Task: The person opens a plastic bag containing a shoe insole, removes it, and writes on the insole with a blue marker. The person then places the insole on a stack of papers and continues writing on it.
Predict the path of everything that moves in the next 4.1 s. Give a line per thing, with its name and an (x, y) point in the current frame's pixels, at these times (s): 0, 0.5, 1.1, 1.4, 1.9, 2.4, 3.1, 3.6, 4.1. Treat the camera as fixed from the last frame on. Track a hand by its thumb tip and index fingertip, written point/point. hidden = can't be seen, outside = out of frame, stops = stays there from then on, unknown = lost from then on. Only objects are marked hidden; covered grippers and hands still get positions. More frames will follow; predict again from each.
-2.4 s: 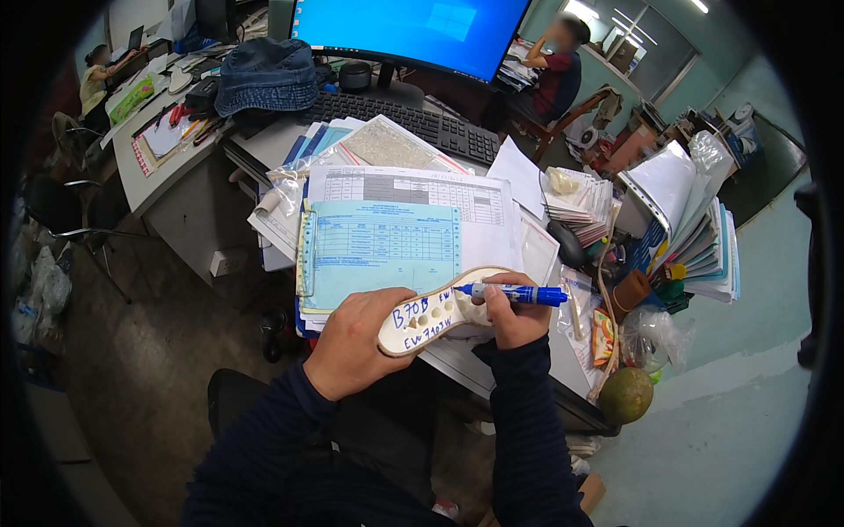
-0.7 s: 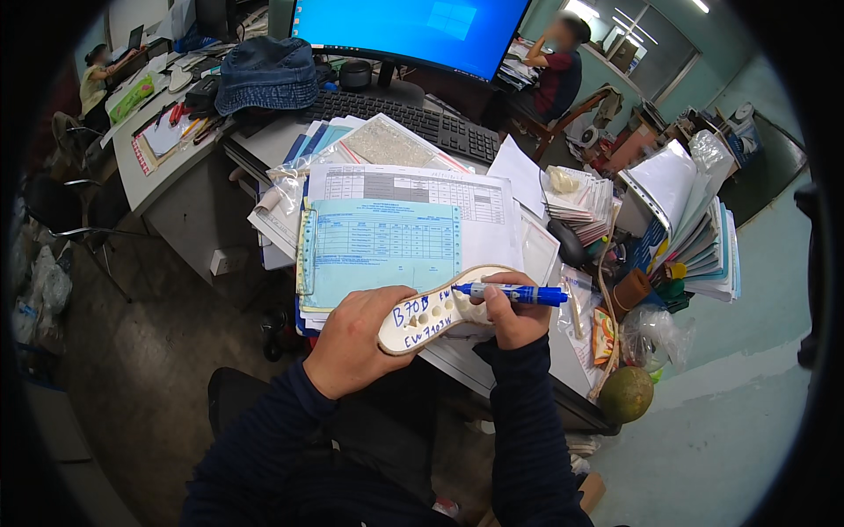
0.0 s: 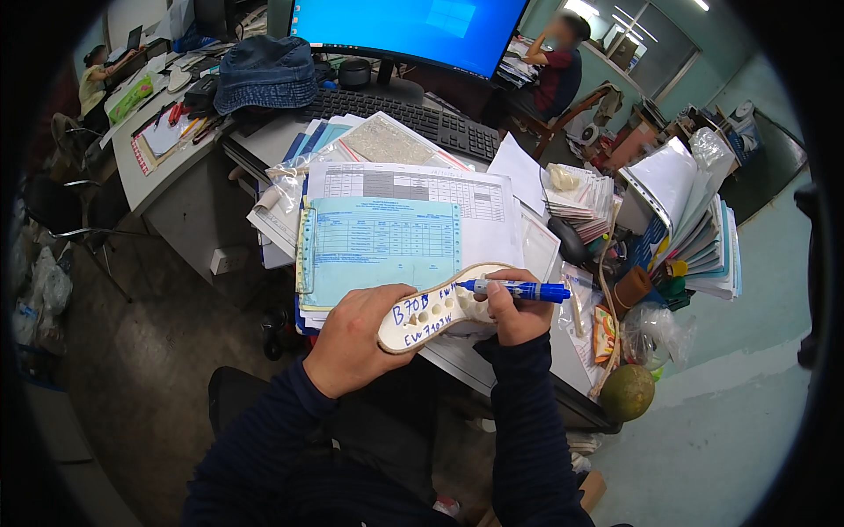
wedge shoe sole with woven sides: (442, 308) (446, 306) (452, 247) (441, 219) (427, 206) (438, 290) (424, 295) (425, 295) hidden
blue marker: (516, 289) (522, 288) (601, 338) (602, 324) (606, 332) (620, 305) (519, 268) (512, 271) (509, 272)
left hand: (413, 345)/(412, 293) (414, 344)/(412, 294) (396, 309)/(388, 247) (389, 290)/(370, 223) (381, 289)/(350, 224) (401, 340)/(387, 282) (394, 340)/(383, 285) (391, 341)/(384, 286) unknown
right hand: (492, 284)/(491, 277) (501, 280)/(499, 274) (590, 329)/(582, 320) (603, 322)/(585, 321) (622, 326)/(583, 325) (619, 310)/(599, 294) (497, 265)/(500, 248) (489, 268)/(493, 253) (488, 270)/(490, 254)

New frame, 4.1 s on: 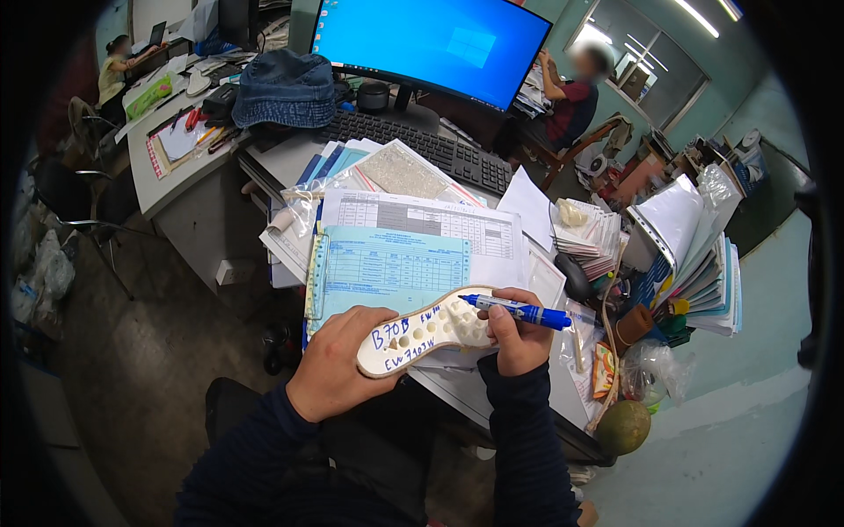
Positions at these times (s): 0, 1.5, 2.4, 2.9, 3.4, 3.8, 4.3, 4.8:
wedge shoe sole with woven sides: hidden (425, 332) (430, 328) (425, 330) (441, 325) (465, 276) (478, 250) (460, 207)
blue marker: (516, 310) (499, 311) (528, 308) (500, 310) (601, 350) (590, 365) (588, 354) (590, 365)
right hand: (495, 307)/(498, 292) (471, 315)/(475, 301) (501, 305)/(507, 288) (476, 310)/(481, 296) (589, 342)/(587, 337) (605, 360)/(587, 356) (589, 353)/(582, 345) (611, 363)/(588, 346)

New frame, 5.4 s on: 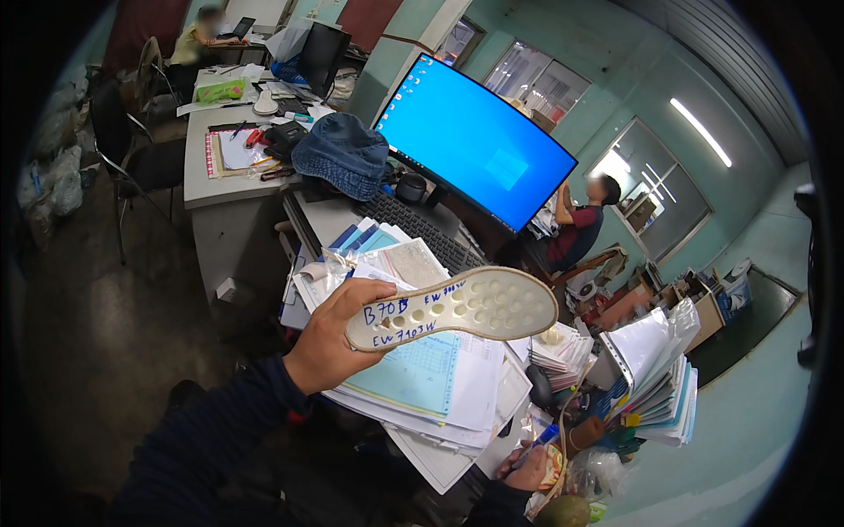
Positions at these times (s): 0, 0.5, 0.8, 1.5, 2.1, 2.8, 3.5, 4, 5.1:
wedge shoe sole with woven sides: (450, 310) (397, 275) (404, 274) (399, 260) (463, 383) (453, 412) (445, 448) (450, 485) (456, 454)
blue marker: (533, 449) (533, 445) (534, 445) (529, 448) (536, 454) (539, 453) (540, 455) (553, 470) (551, 486)
left hand: (388, 350)/(392, 291) (339, 296)/(361, 290) (326, 279)/(365, 299) (379, 296)/(389, 297) (441, 412)/(441, 382) (455, 440)/(454, 415) (457, 446)/(458, 454) (409, 494)/(415, 464) (406, 479)/(420, 453)
right hand: (545, 447)/(525, 446) (542, 444)/(525, 443) (541, 445)/(524, 444) (539, 447)/(520, 445) (534, 445)/(523, 454) (537, 445)/(525, 454) (538, 445)/(525, 453) (554, 472)/(537, 456) (544, 481)/(544, 475)

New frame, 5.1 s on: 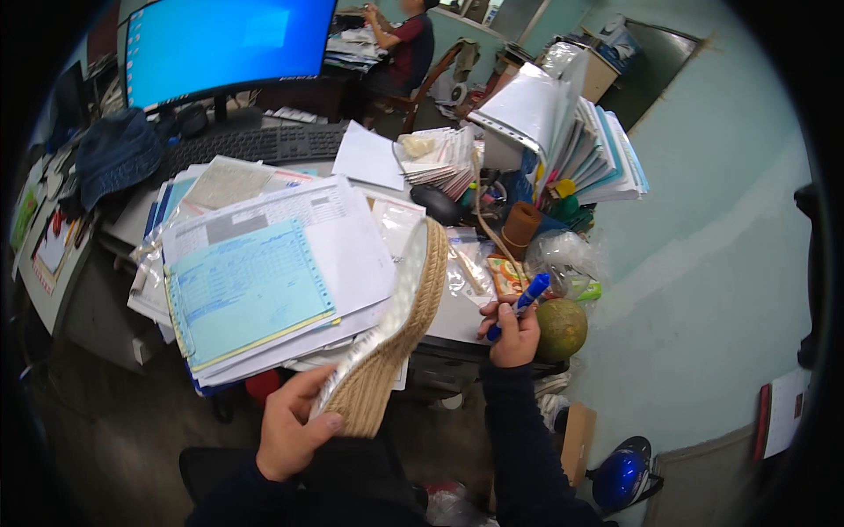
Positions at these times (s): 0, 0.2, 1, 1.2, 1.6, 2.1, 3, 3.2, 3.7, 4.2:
wedge shoe sole with woven sides: (392, 335) (410, 301) (466, 264) (471, 265) (466, 280) (454, 294) (482, 272) (484, 285) (481, 266) (481, 266)
blue marker: (520, 306) (523, 308) (524, 308) (524, 310) (523, 309) (530, 312) (541, 317) (541, 308) (549, 306) (541, 345)
clipboard with blue and white papers: (273, 283) (273, 283) (273, 283) (273, 283) (273, 283) (273, 283) (273, 283) (273, 283) (273, 283) (283, 265)
left hand: (336, 417)/(342, 370) (383, 374)/(377, 323) (450, 335)/(424, 282) (450, 333)/(426, 283) (408, 306)/(438, 316) (414, 314)/(446, 327) (484, 338)/(446, 307) (492, 351)/(460, 311) (205, 388)/(205, 393) (212, 305)/(229, 296)

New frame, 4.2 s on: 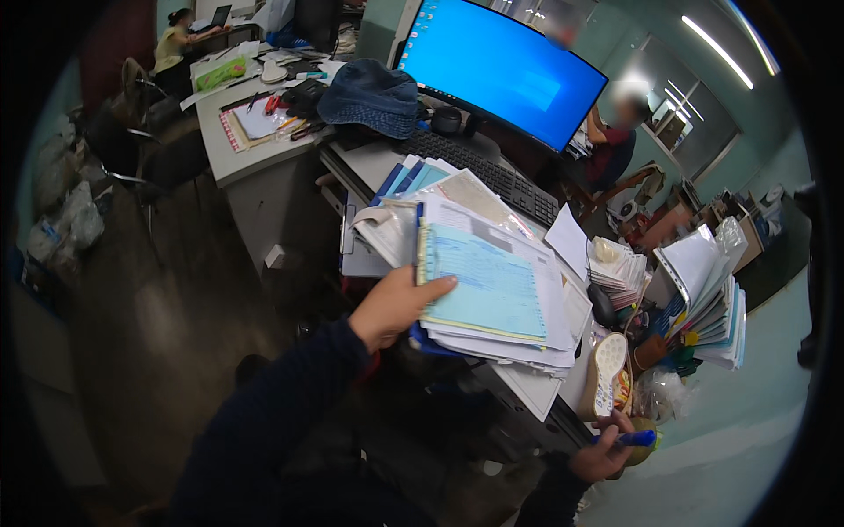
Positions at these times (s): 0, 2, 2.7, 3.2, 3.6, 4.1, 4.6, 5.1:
blue marker: (626, 439) (444, 369) (598, 370) (591, 352) hidden hidden hidden hidden
clipboard with blue and white papers: (491, 285) (429, 311) hidden hidden hidden hidden hidden hidden
white material sample card with swatches: (468, 200) (468, 200) (468, 200) (471, 288) (463, 250) (241, 139) (54, 205) hidden
left hand: (446, 280)/(452, 281) (355, 237)/(351, 246) (364, 258)/(382, 281) (422, 301)/(421, 287) (415, 210)/(417, 195) (58, 136)/(64, 122) unknown
right hand: (612, 429)/(620, 418) (444, 354)/(425, 354) (593, 381)/(606, 376) (592, 368)/(606, 357) (597, 309)/(587, 313) (416, 150)/(415, 129) (135, 160)/(140, 143) (76, 168)/(78, 161)

